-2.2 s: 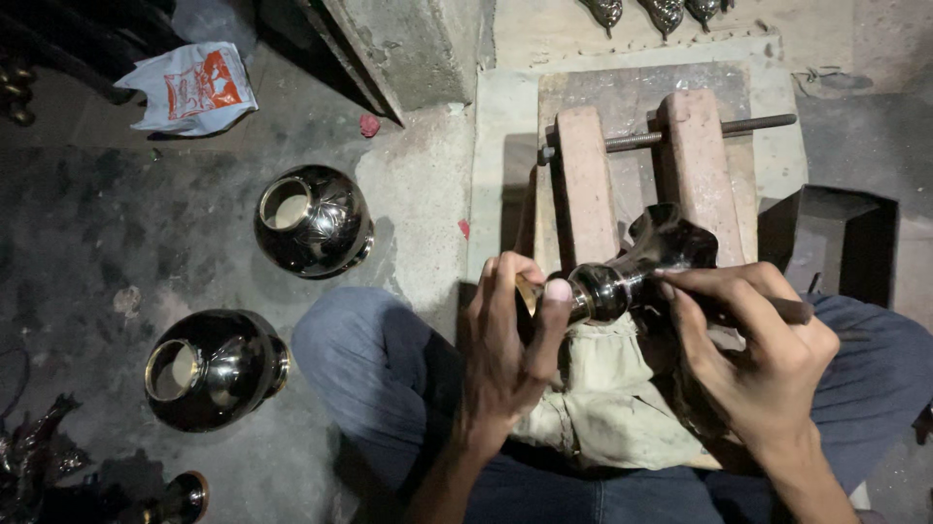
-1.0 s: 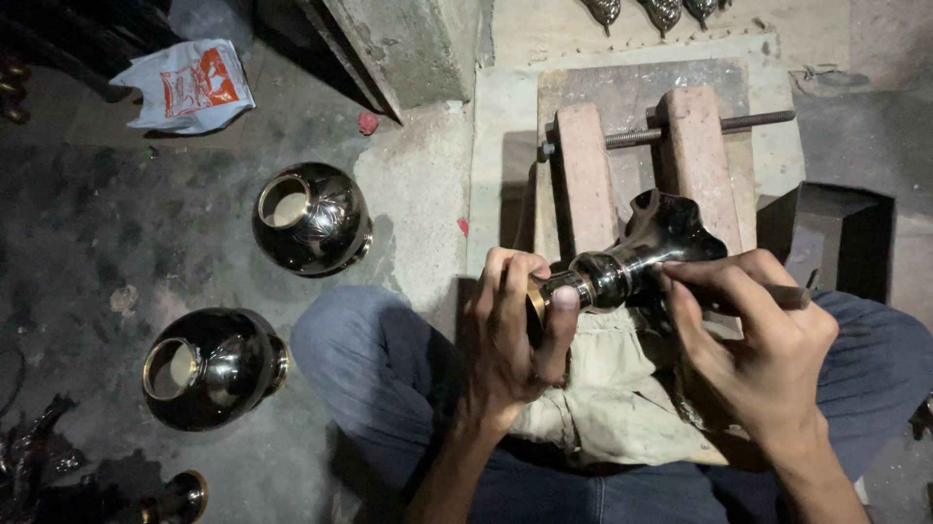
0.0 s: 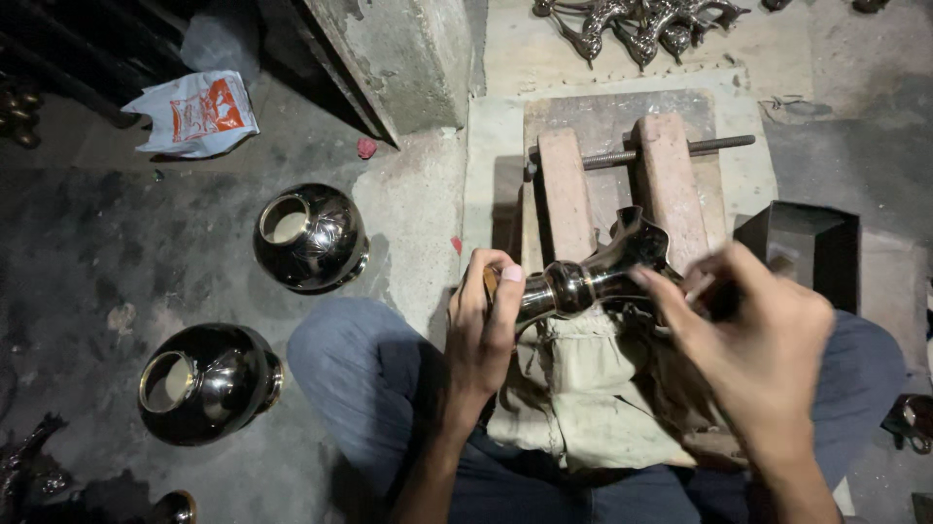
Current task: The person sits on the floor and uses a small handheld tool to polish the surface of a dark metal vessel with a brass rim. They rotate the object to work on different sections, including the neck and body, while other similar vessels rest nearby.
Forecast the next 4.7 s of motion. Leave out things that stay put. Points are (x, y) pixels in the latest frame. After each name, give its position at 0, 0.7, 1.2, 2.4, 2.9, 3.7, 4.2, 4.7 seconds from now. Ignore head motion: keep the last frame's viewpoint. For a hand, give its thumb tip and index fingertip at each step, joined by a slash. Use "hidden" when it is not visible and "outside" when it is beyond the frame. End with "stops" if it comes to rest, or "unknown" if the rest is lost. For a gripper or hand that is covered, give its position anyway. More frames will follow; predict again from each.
dark metal vase with fluted mouth and brass rim: (577, 285) (589, 296) (579, 309) (673, 340) (643, 330) (641, 293) (624, 299) (626, 298)
slim metal hand tool: (732, 290) (712, 332) (742, 282) (629, 230) (589, 228) (697, 288) (645, 289) (662, 287)
left hand: (506, 269)/(511, 273) (538, 310)/(519, 278) (559, 373)/(526, 304) (618, 377)/(636, 190) (556, 391)/(617, 251) (604, 397)/(582, 289) (585, 401)/(545, 255) (587, 401)/(553, 279)
right hand: (651, 276)/(684, 284) (649, 325)/(692, 323) (683, 288)/(689, 264) (707, 265)/(652, 252) (647, 255)/(602, 269) (664, 310)/(666, 235) (605, 302)/(617, 246) (615, 305)/(622, 284)

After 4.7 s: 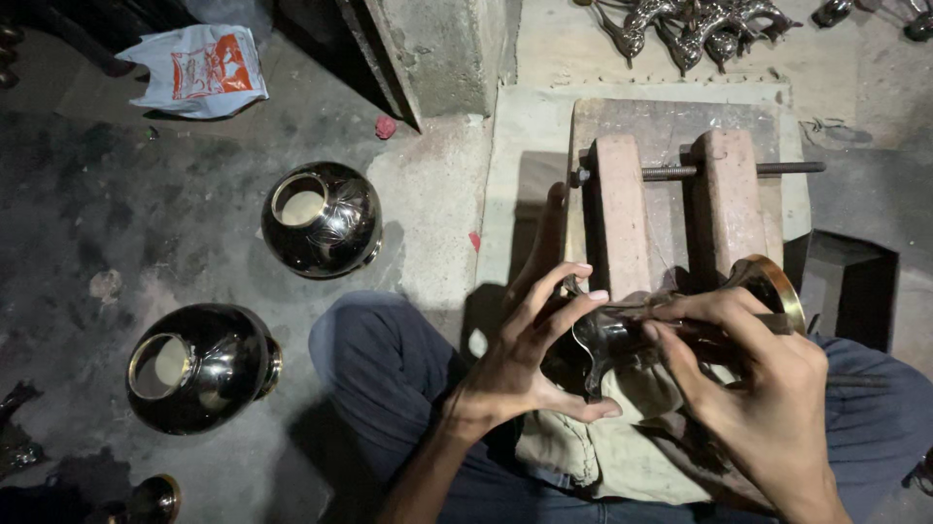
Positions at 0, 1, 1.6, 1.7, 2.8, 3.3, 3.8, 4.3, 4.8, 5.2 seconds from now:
dark metal vase with fluted mouth and brass rim: (671, 323) (668, 320) (665, 313) (664, 313) (660, 306) (658, 304) (652, 302) (652, 303) (650, 312) (650, 311)
slim metal hand tool: (717, 319) (700, 319) (702, 326) (703, 327) (704, 333) (700, 335) (699, 345) (700, 335) (687, 333) (688, 339)
left hand: (614, 424)/(595, 296) (614, 420)/(595, 296) (613, 424)/(578, 277) (612, 424)/(575, 276) (618, 438)/(551, 284) (608, 423)/(574, 293) (608, 410)/(549, 272) (609, 420)/(543, 268) (601, 412)/(554, 286) (607, 405)/(558, 275)
right hand: (662, 331)/(674, 310) (648, 327)/(656, 313) (648, 341)/(656, 321) (646, 342)/(654, 322) (645, 339)/(655, 314) (642, 344)/(652, 331) (643, 354)/(653, 345) (642, 347)/(648, 324) (631, 345)/(638, 325) (633, 347)/(640, 328)

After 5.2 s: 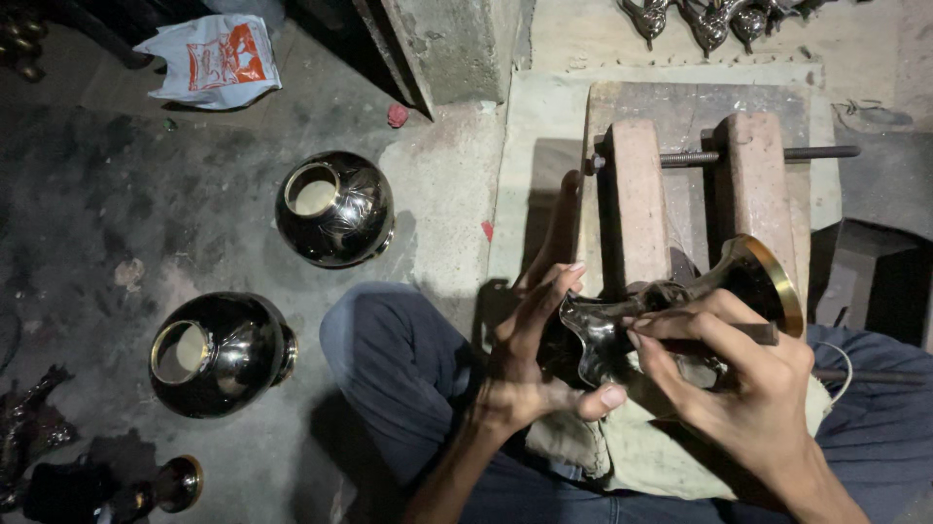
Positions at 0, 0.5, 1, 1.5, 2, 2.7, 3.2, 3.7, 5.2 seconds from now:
slim metal hand tool: (706, 332) (713, 349) (719, 349) (711, 336) (716, 337) (711, 333) (711, 334) (719, 349) (711, 336)
left hand: (620, 398)/(571, 265) (626, 388)/(565, 257) (602, 370)/(565, 256) (621, 429)/(569, 286) (621, 414)/(563, 276) (629, 428)/(569, 288) (627, 416)/(569, 278) (626, 436)/(563, 289) (626, 421)/(568, 270)
right hand: (648, 340)/(655, 320) (653, 357)/(667, 348) (656, 358)/(663, 335) (651, 345)/(661, 324) (654, 348)/(662, 329) (653, 347)/(660, 324) (655, 346)/(662, 328) (658, 358)/(671, 347) (654, 349)/(657, 327)

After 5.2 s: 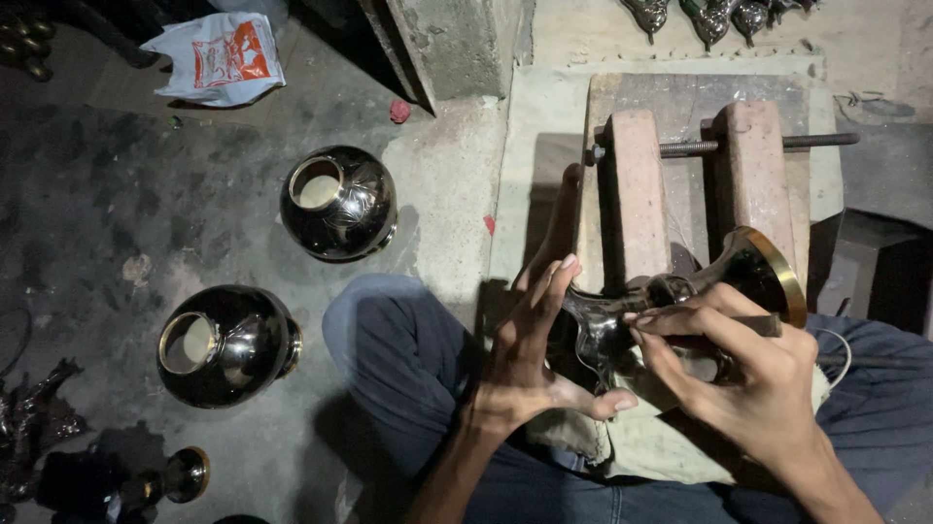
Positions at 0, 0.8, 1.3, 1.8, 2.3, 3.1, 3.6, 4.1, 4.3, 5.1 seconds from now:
slim metal hand tool: (710, 323) (705, 311) (708, 322) (711, 342) (708, 319) (696, 304) (702, 324) (697, 311) (693, 305) (695, 304)
left hand: (626, 409)/(569, 260) (625, 401)/(570, 262) (626, 394)/(569, 261) (624, 393)/(557, 245) (622, 426)/(560, 269) (619, 376)/(560, 244) (606, 352)/(559, 235) (617, 401)/(566, 264) (618, 409)/(561, 261) (628, 404)/(559, 259)
right hand: (654, 337)/(657, 315) (647, 323)/(651, 301) (654, 337)/(655, 316) (655, 354)/(662, 337) (651, 334)/(652, 311) (646, 322)/(644, 299) (652, 342)/(655, 322) (643, 328)/(648, 304) (641, 326)/(645, 297) (643, 320)/(650, 299)

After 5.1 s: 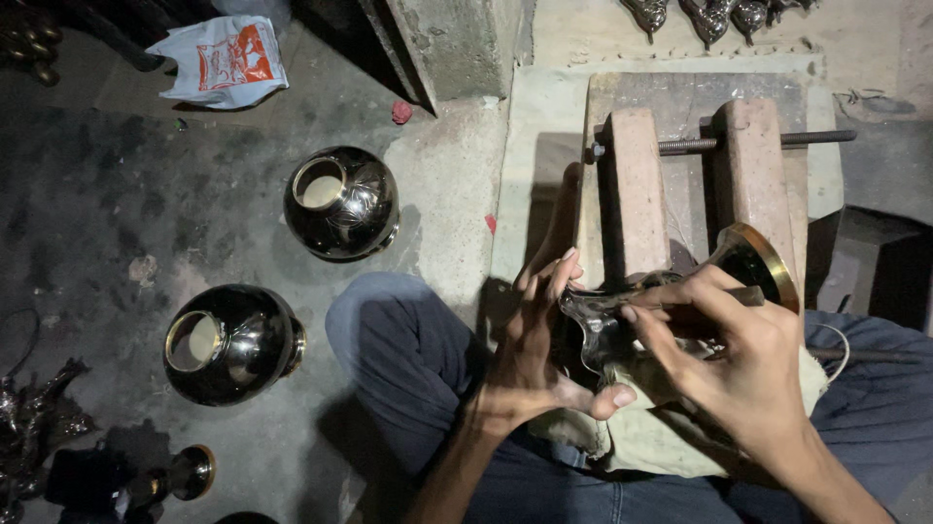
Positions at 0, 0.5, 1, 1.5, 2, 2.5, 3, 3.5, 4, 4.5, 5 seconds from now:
slim metal hand tool: (694, 300) (695, 300) (697, 303) (700, 301) (698, 300) (701, 302) (698, 306) (701, 318) (697, 302) stops
left hand: (629, 400)/(559, 256) (627, 397)/(557, 255) (625, 393)/(554, 249) (623, 389)/(556, 240) (615, 365)/(553, 236) (608, 359)/(549, 240) (604, 348)/(551, 233) (613, 359)/(567, 250) (629, 410)/(584, 280) (623, 413)/(582, 277) (625, 405)/(578, 277)
right hand: (643, 316)/(650, 295) (648, 320)/(649, 297) (648, 319)/(653, 298) (649, 322)/(648, 299) (646, 321)/(649, 300) (651, 329)/(654, 310) (648, 329)/(652, 313) (648, 339)/(650, 321) (642, 321)/(646, 292) (642, 320)/(643, 302) (643, 324)/(646, 301)

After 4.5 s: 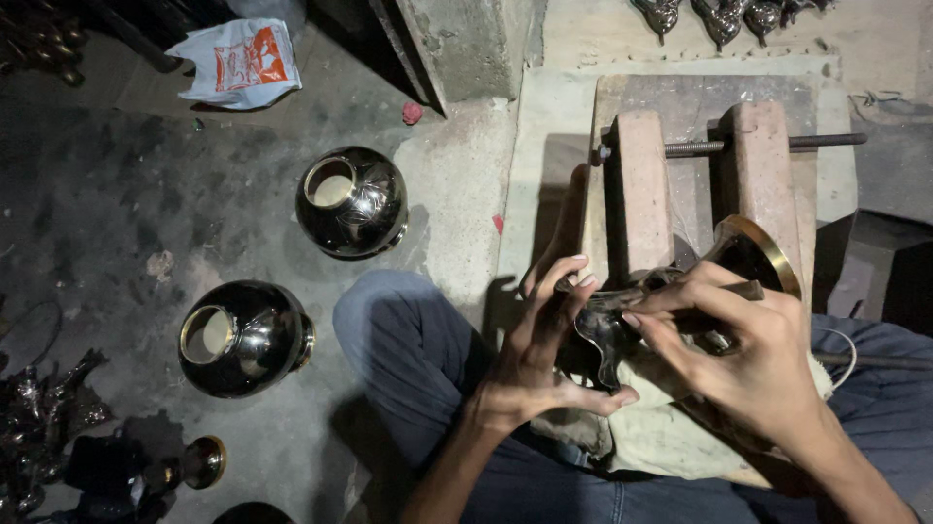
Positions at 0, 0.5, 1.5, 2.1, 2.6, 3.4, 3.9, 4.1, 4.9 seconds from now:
slim metal hand tool: (694, 297) (699, 300) (708, 320) (705, 308) (694, 308) (703, 312) (703, 306) (701, 305) (703, 314)
left hand: (626, 414)/(586, 278) (628, 406)/(582, 278) (626, 397)/(568, 259) (631, 388)/(546, 245) (623, 397)/(573, 264) (630, 388)/(565, 254) (635, 405)/(546, 247) (634, 402)/(588, 270) (625, 386)/(577, 257)
right hand: (645, 321)/(647, 303) (647, 326)/(650, 303) (653, 341)/(660, 323) (651, 323)/(650, 303) (643, 327)/(648, 309) (651, 334)/(655, 314) (649, 322)/(648, 298) (650, 320)/(650, 299) (645, 333)/(650, 316)

